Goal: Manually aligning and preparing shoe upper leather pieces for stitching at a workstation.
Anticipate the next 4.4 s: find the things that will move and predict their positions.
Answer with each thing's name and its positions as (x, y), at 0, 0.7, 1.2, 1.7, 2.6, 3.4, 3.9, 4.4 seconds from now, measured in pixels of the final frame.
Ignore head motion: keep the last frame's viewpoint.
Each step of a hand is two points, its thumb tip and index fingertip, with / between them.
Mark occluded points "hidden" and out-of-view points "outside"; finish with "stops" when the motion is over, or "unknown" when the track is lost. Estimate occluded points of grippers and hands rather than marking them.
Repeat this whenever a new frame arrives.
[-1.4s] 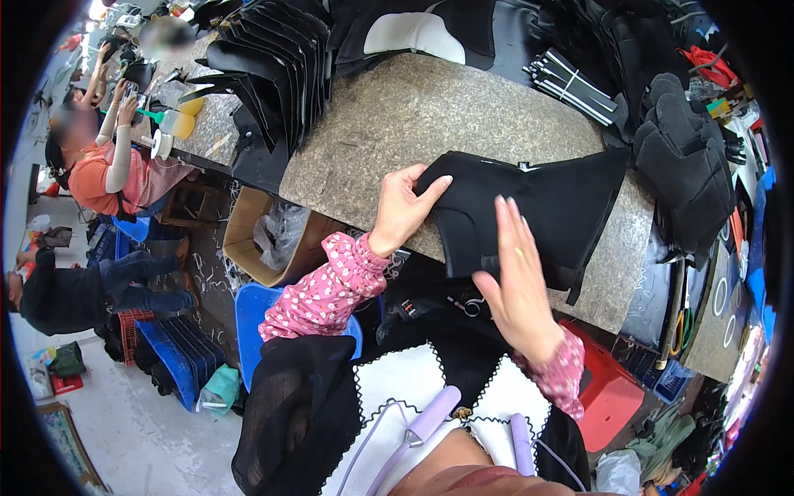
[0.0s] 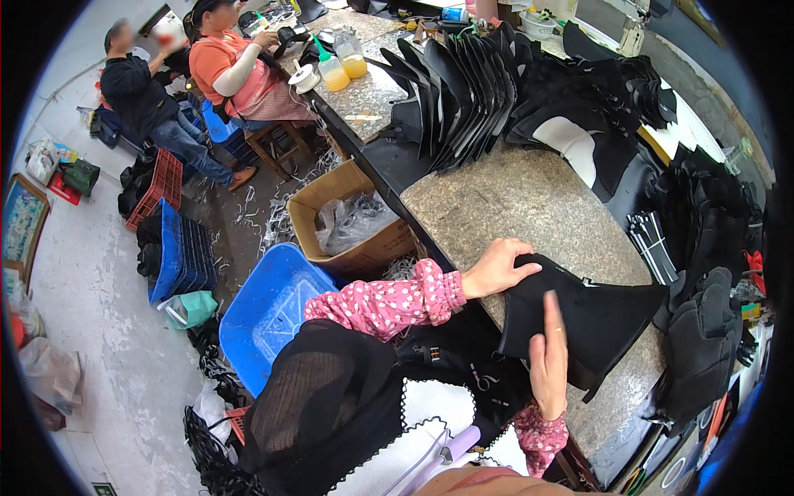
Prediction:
left hand: (538, 269)/(527, 261) (537, 261)/(545, 242) (511, 315)/(533, 311) (493, 324)/(525, 314) (534, 333)/(564, 300) (492, 340)/(526, 299) stops
right hand: (528, 337)/(551, 297) (541, 341)/(565, 306) (548, 346)/(565, 305) (536, 353)/(537, 323) (550, 322)/(571, 292) (509, 351)/(534, 313) (502, 375)/(544, 336) (515, 400)/(549, 356)

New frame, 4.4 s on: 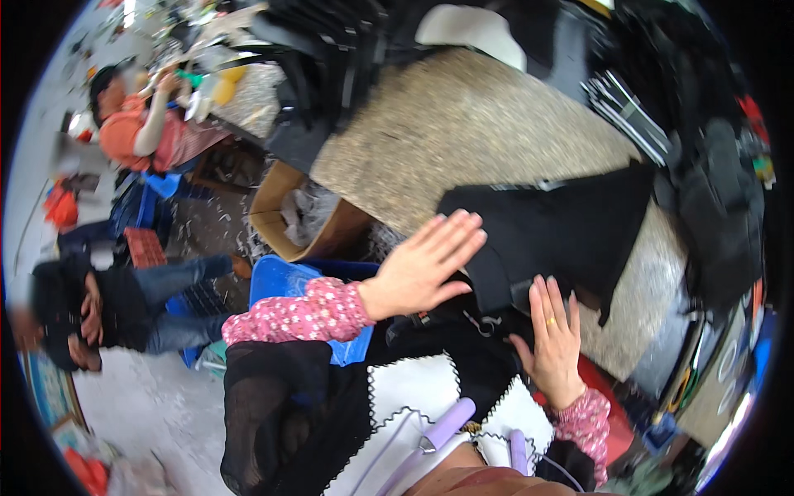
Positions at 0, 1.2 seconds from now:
left hand: (462, 288)/(481, 232) (478, 293)/(506, 277)
right hand: (520, 340)/(536, 286) (524, 312)/(523, 271)

